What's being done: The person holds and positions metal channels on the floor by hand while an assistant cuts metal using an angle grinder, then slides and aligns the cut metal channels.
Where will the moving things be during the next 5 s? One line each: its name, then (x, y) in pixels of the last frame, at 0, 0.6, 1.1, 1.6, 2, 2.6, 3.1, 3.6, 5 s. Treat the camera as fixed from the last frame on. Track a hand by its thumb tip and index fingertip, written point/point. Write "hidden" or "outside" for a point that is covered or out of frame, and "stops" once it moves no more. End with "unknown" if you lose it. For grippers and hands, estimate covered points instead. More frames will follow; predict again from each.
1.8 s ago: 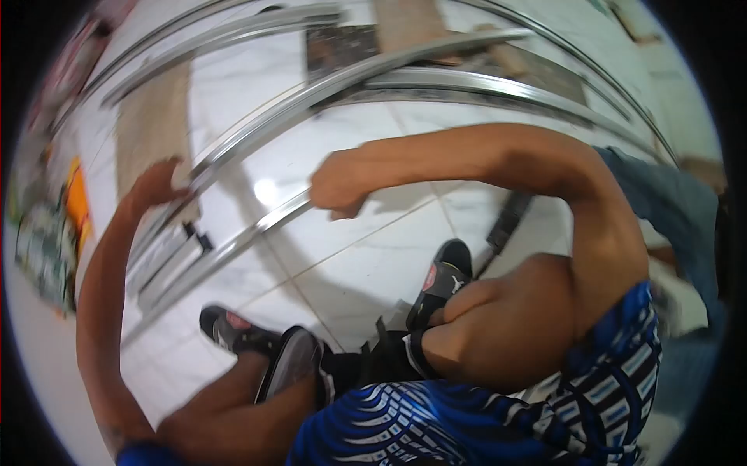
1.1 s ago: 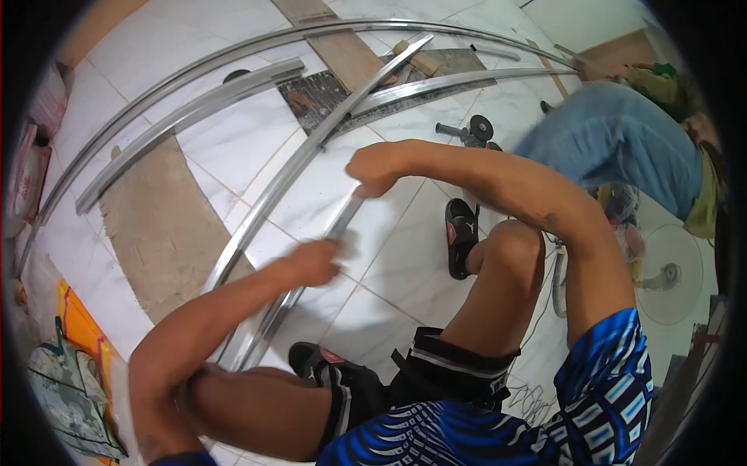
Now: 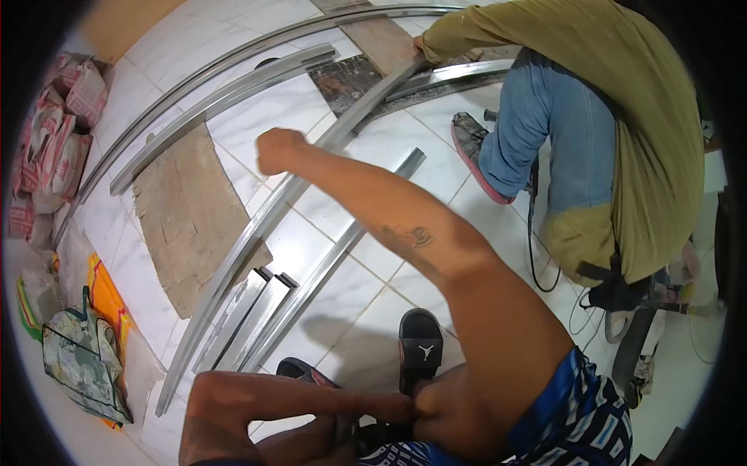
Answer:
long silver metal channel: (266, 217) (271, 217) (277, 215) (278, 213) (281, 213) (281, 214) (256, 246) stops
left hand: (408, 421)/(413, 418) (236, 255)/(222, 236) (246, 259)/(238, 250) (248, 259)/(240, 252) (250, 259)/(241, 255) (253, 258)/(243, 253) (221, 303)/(205, 290) (220, 308)/(212, 300) (213, 318)/(205, 312)
right hand: (267, 163)/(269, 158) (329, 129)/(351, 147) (319, 139)/(324, 149) (319, 140)/(323, 150) (320, 141)/(325, 150) (318, 162)/(331, 149) (322, 133)/(325, 147) (307, 153)/(324, 158) (294, 186)/(307, 186)

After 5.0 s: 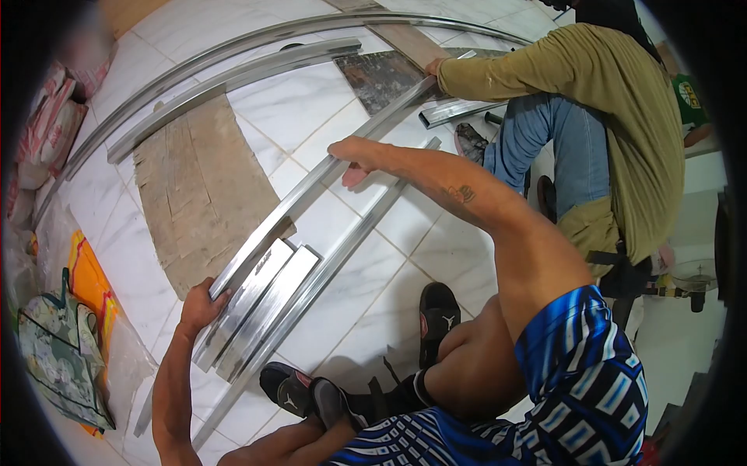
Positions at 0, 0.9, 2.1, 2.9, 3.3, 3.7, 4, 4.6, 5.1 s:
long silver metal channel: (278, 218) (262, 235) (256, 249) stops
left hand: (227, 293)/(216, 287) (220, 299)/(210, 296) (217, 305)/(210, 290) stops
right hand: (330, 156)/(336, 160) (318, 164)/(331, 171) (303, 176)/(303, 181) stops

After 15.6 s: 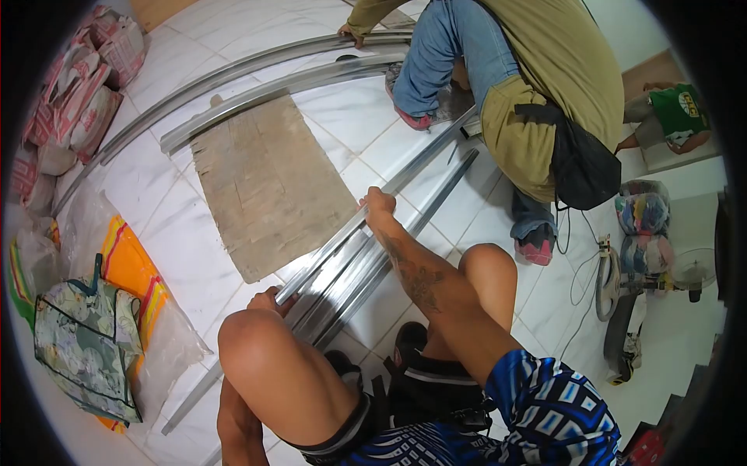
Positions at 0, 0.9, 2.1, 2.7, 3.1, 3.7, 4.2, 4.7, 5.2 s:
left hand: (296, 297)/(279, 297) (293, 296)/(277, 294) (292, 295)/(277, 292) (292, 295)/(276, 294) (291, 296)/(275, 295) (290, 297)/(276, 294) (288, 299)/(275, 296) (290, 296)/(277, 290) (302, 282)/(286, 277)
right hand: (370, 191)/(367, 194) (371, 189)/(367, 193) (369, 191)/(369, 192) (369, 190)/(366, 194) (367, 191)/(365, 196) (367, 194)/(366, 197) (366, 196)/(361, 200) (371, 193)/(369, 194) (380, 178)/(377, 181)

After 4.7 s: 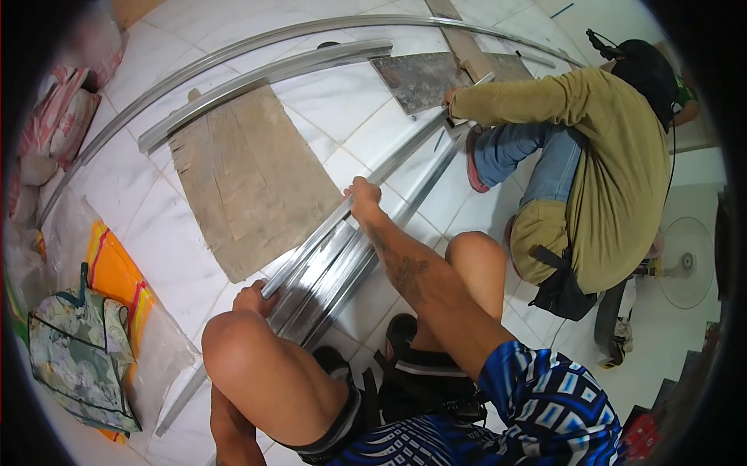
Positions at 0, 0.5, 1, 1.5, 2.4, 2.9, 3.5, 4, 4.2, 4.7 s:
left hand: (278, 293)/(264, 287) (289, 277)/(272, 273) (285, 280)/(272, 274) (285, 281)/(273, 273) (281, 288)/(271, 272) stops
right hand: (355, 182)/(353, 184) (364, 167)/(361, 170) (361, 172)/(357, 176) stops

